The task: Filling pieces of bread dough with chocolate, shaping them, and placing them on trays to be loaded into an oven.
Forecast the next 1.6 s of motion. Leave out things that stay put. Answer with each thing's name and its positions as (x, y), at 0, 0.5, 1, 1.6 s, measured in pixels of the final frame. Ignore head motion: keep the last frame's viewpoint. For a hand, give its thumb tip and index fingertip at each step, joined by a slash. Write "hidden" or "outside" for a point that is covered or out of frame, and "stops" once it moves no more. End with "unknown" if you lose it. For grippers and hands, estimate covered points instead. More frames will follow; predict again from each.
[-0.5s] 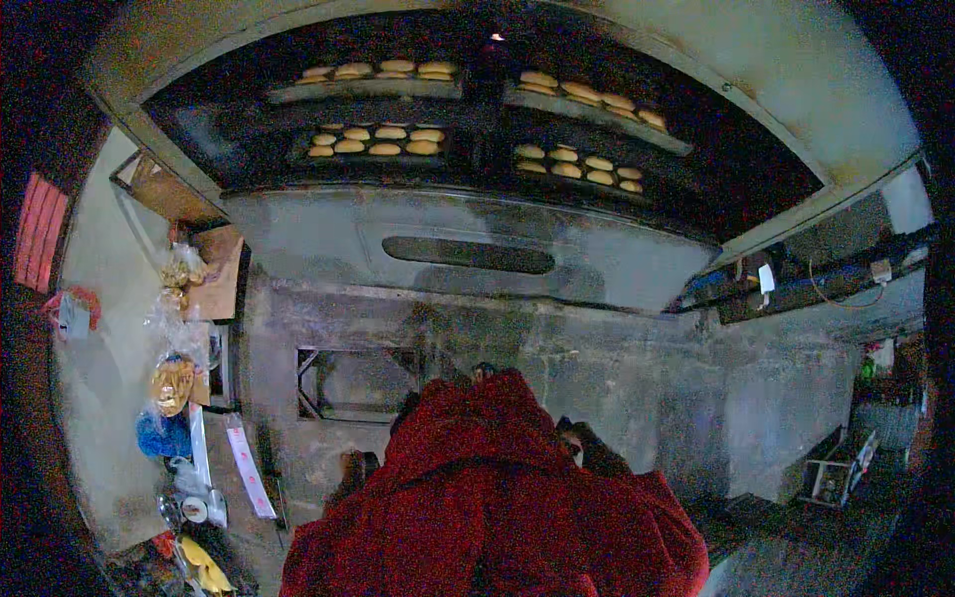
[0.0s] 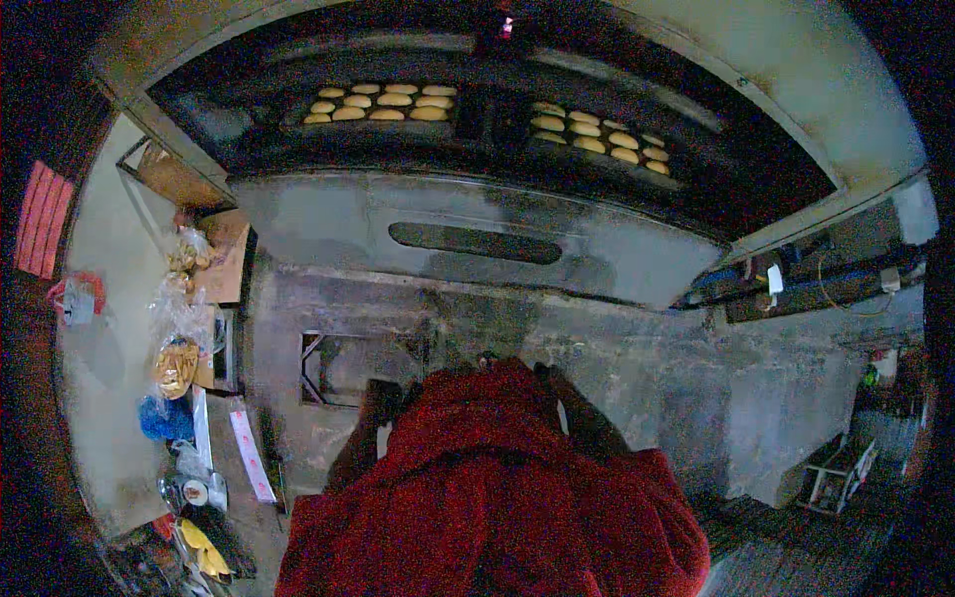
left hand: (398, 400)/(394, 399) (393, 423)/(387, 427) (395, 409)/(391, 412) (395, 417)/(386, 418)
right hand: (536, 376)/(542, 367) (546, 393)/(553, 387) (547, 388)/(554, 386) (542, 378)/(546, 374)

